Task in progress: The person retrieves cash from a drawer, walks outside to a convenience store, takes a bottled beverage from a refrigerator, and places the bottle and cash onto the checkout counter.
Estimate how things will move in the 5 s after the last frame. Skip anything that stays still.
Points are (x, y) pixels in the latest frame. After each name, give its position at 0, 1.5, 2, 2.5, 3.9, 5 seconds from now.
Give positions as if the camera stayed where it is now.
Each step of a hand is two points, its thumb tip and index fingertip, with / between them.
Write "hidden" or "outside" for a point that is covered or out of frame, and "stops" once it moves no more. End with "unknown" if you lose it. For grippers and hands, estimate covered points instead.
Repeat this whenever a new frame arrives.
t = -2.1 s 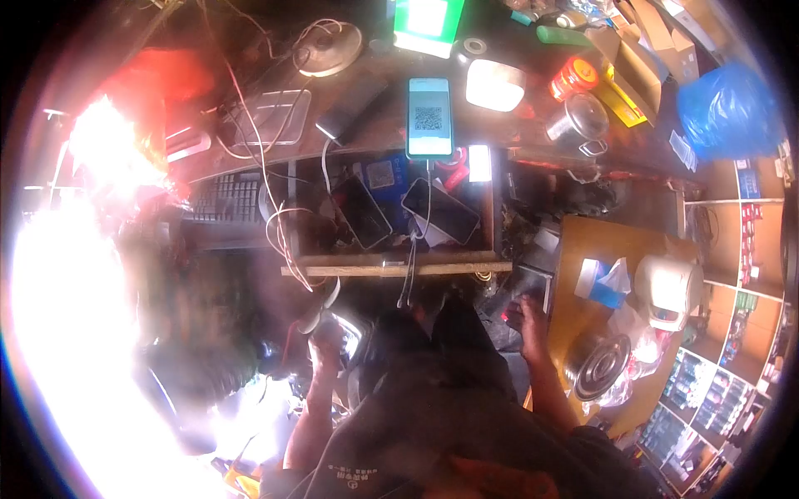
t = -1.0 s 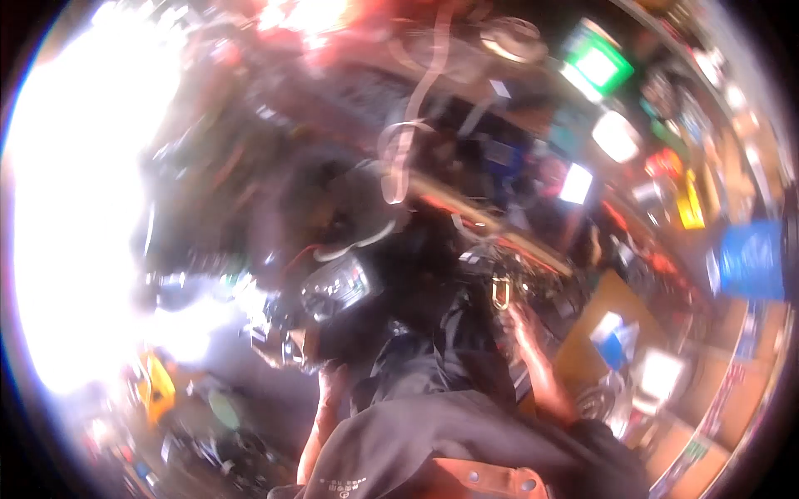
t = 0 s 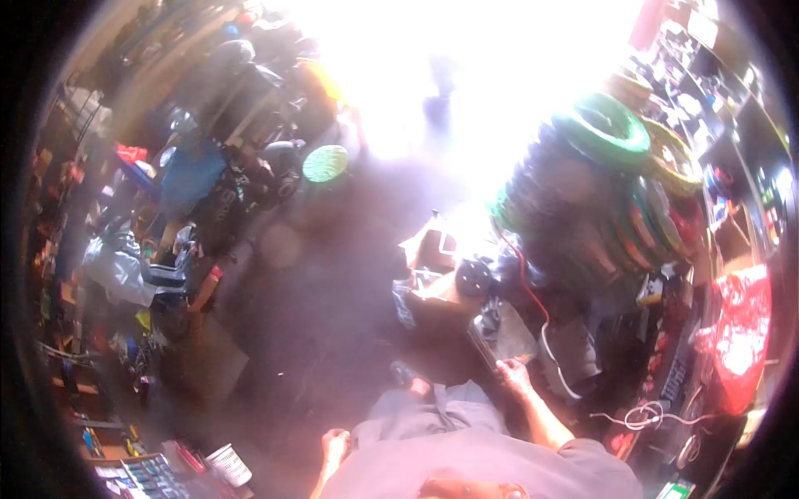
left hand: (346, 434)/(347, 433) (297, 463)/(298, 464) (256, 483)/(260, 483) outside outside outside
right hand: (497, 363)/(497, 364) (220, 334)/(225, 333) (178, 396)/(181, 395) (166, 490)/(166, 490) unknown

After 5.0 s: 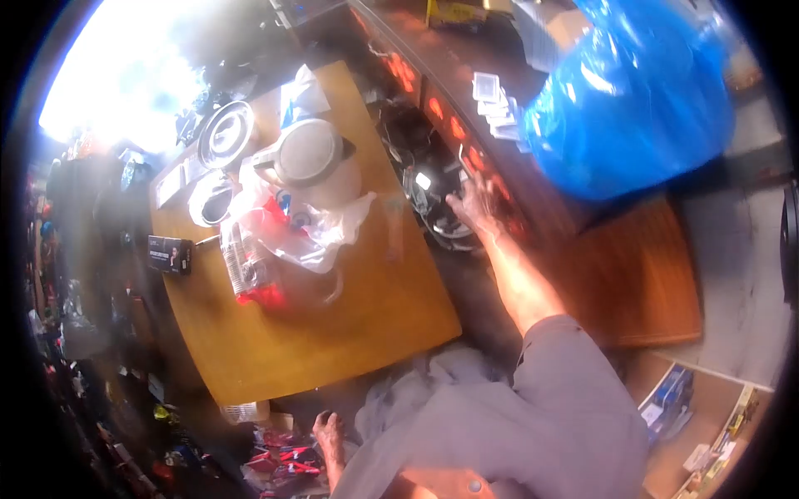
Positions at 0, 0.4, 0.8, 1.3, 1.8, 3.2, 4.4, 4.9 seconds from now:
dark wooden drawer with red floral front: (469, 152) (456, 175) (444, 171) (445, 181) (445, 181) (431, 186) (454, 169) (447, 175)
left hand: (334, 416)/(333, 412) (339, 417)/(338, 414) (333, 389)/(330, 385) (335, 389)/(332, 388) (341, 394)/(340, 394) (313, 372)/(330, 373) (311, 384)/(318, 372) (318, 370)/(331, 386)
right hand: (449, 199)/(463, 187) (421, 215)/(437, 199) (473, 237)/(492, 216) (468, 218)/(475, 222) (472, 178)/(491, 167) (438, 244)/(464, 226) (470, 208)/(473, 214) (493, 206)/(498, 191)

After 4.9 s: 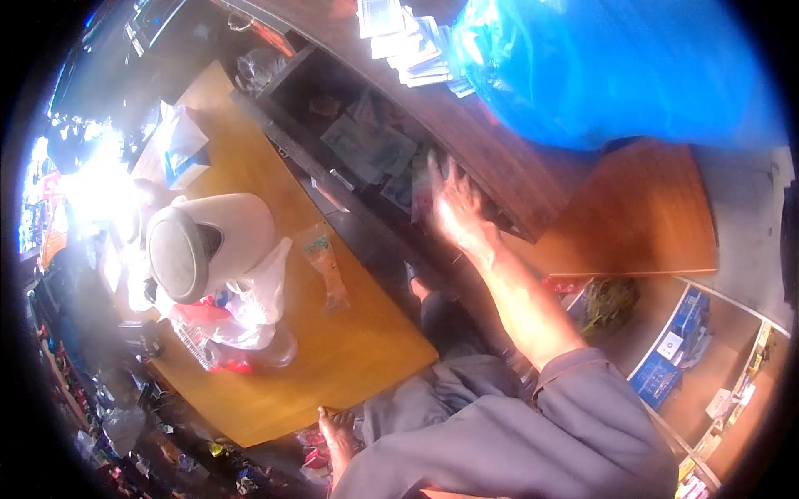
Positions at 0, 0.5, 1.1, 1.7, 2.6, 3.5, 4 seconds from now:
right hand: (442, 188)/(444, 164) (475, 145)/(463, 143) (466, 149)/(450, 148) (402, 162)/(404, 132) (431, 121)/(440, 108) (423, 175)/(435, 140) (429, 190)/(430, 176)

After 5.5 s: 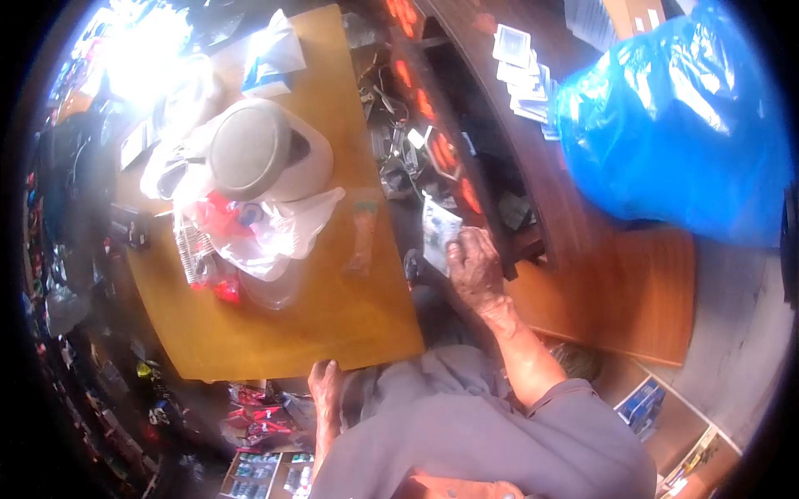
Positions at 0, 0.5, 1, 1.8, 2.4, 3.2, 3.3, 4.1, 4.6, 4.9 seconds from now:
dark wooden drawer with red floral front: (459, 156) (475, 165) (475, 165) (475, 165) (475, 165) hidden hidden hidden hidden hidden
folded banknote: (439, 235) (376, 295) (281, 468) (165, 437) (109, 380) (55, 243) (50, 226) hidden hidden hidden
left hand: (333, 363)/(332, 362) (327, 396)/(325, 388) (284, 471)/(280, 464) (167, 441)/(165, 435) (106, 384)/(106, 375) (53, 243)/(56, 238) (49, 226)/(51, 221) unknown
right hand: (453, 245)/(458, 242) (394, 317)/(394, 309) (278, 466)/(280, 461) (163, 425)/(159, 412) (106, 371)/(111, 372) (54, 226)/(58, 221) (65, 194)/(70, 189) unknown

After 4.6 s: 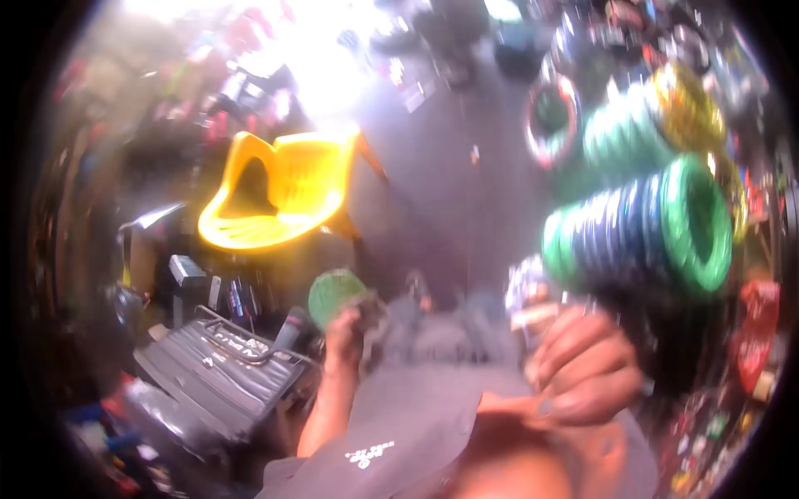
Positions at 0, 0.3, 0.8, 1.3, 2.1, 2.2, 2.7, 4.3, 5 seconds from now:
folded banknote: (366, 312) (364, 153) (336, 77) (281, 14) outside outside outside outside outside
left hand: (358, 315)/(367, 296) (361, 150)/(371, 154) (334, 75)/(329, 77) (278, 12)/(281, 16) outside outside outside outside outside
right hand: (562, 423)/(556, 404) (484, 21)/(476, 19) outside outside outside outside outside outside outside

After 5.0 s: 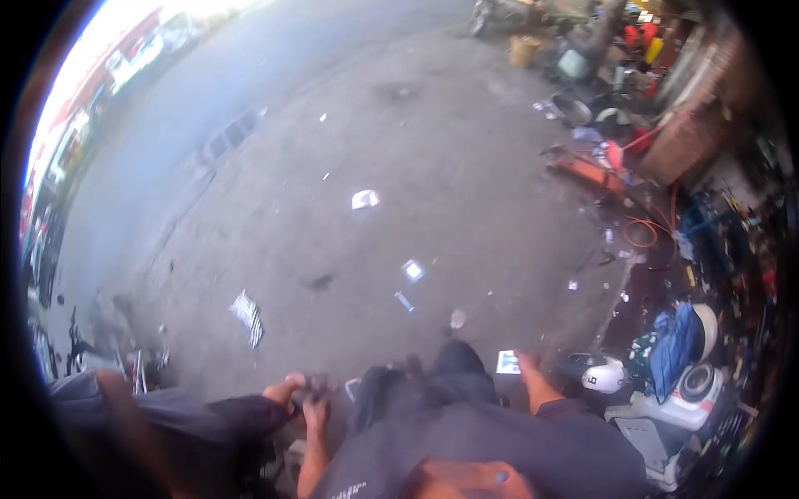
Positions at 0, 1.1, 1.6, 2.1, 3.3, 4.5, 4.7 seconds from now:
folded banknote: (508, 362) (259, 132) (176, 148) (132, 161) (107, 212) hidden hidden
left hand: (328, 400)/(330, 399) (200, 239)/(203, 243) (170, 224)/(172, 228) (142, 238)/(144, 240) (96, 268)/(97, 272) (67, 304)/(69, 307) (70, 312)/(71, 315)
right hand: (515, 351)/(516, 353) (256, 126)/(263, 126) (231, 143)/(232, 143) (131, 159)/(132, 159) (105, 211)/(107, 211) (74, 265)/(75, 264) (72, 274)/(73, 273)

